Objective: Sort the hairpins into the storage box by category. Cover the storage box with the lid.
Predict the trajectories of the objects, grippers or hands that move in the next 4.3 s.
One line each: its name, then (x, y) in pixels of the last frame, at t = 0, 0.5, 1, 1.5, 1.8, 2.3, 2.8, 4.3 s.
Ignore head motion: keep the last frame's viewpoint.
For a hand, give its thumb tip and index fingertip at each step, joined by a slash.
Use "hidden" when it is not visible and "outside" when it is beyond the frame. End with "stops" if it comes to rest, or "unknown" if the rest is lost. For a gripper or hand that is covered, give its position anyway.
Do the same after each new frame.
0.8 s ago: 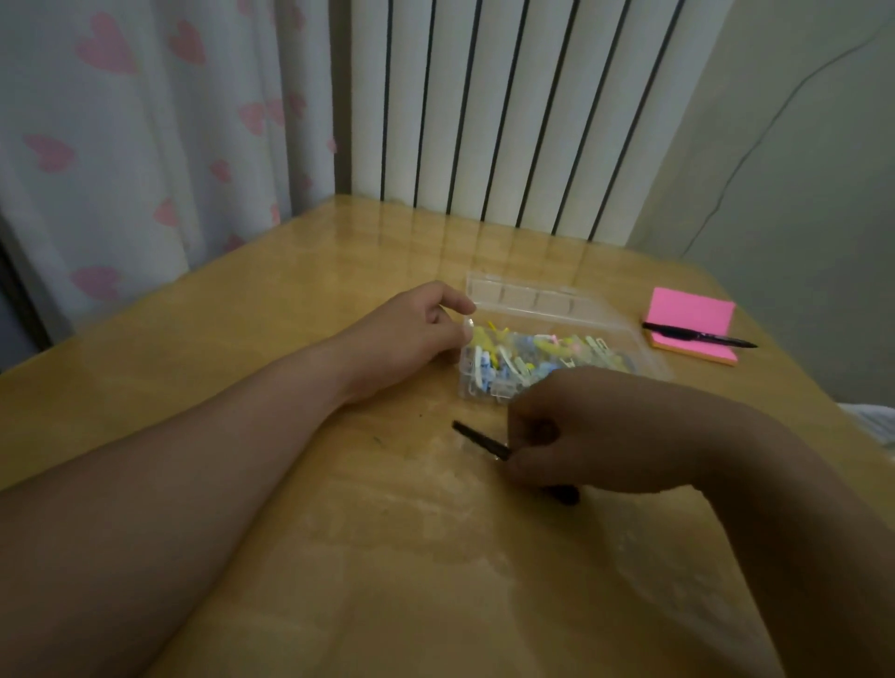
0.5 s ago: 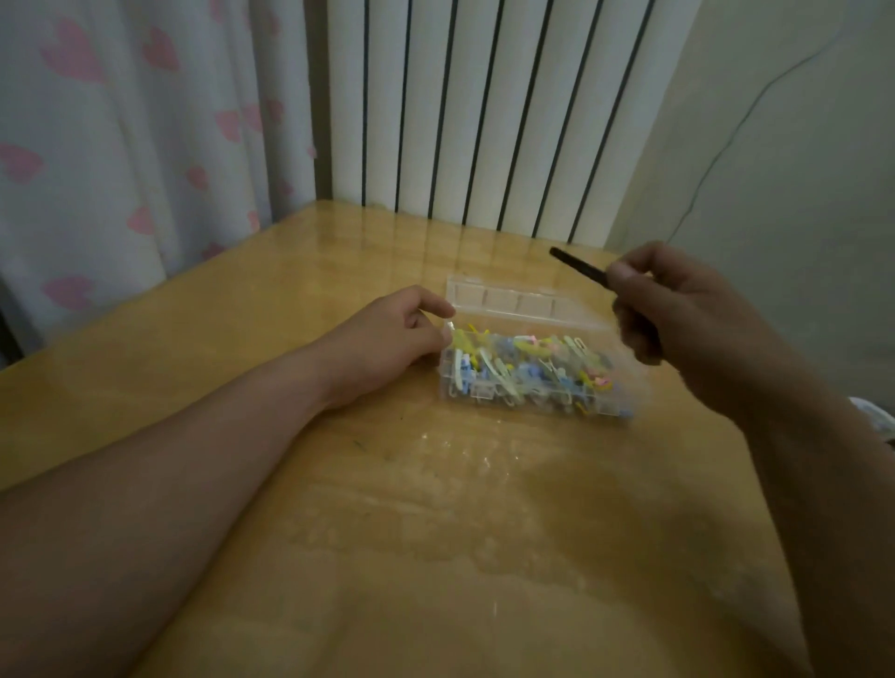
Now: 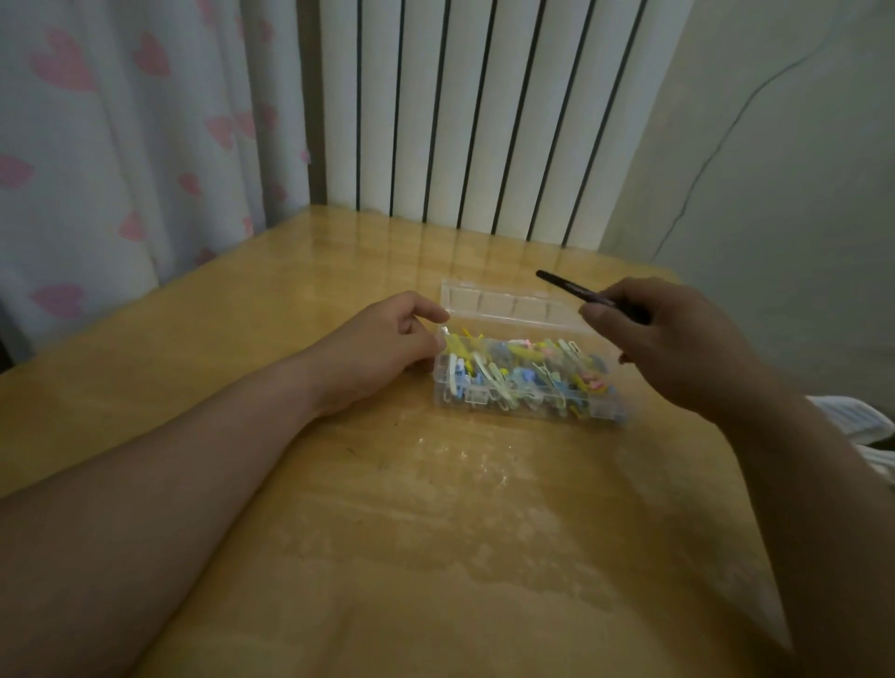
black hair clip: (594, 298) (561, 351) (562, 369) (560, 371) (560, 371) (560, 371) (560, 371) hidden
clear plastic storage box with hinged lid: (526, 366) (526, 366) (526, 366) (526, 366) (526, 366) (526, 366) (530, 362) (364, 259)
left hand: (445, 339)/(451, 320) (445, 339)/(451, 320) (449, 342)/(452, 324) (448, 341)/(452, 321) (445, 340)/(448, 312) (440, 322)/(447, 326) (441, 289)/(457, 299) (337, 280)/(325, 236)
right hand: (591, 307)/(584, 312) (570, 352)/(570, 353) (570, 372)/(572, 370) (588, 349)/(595, 350) (612, 323)/(609, 320) (604, 324)/(605, 313) (634, 321)/(608, 316) (387, 286)/(414, 251)

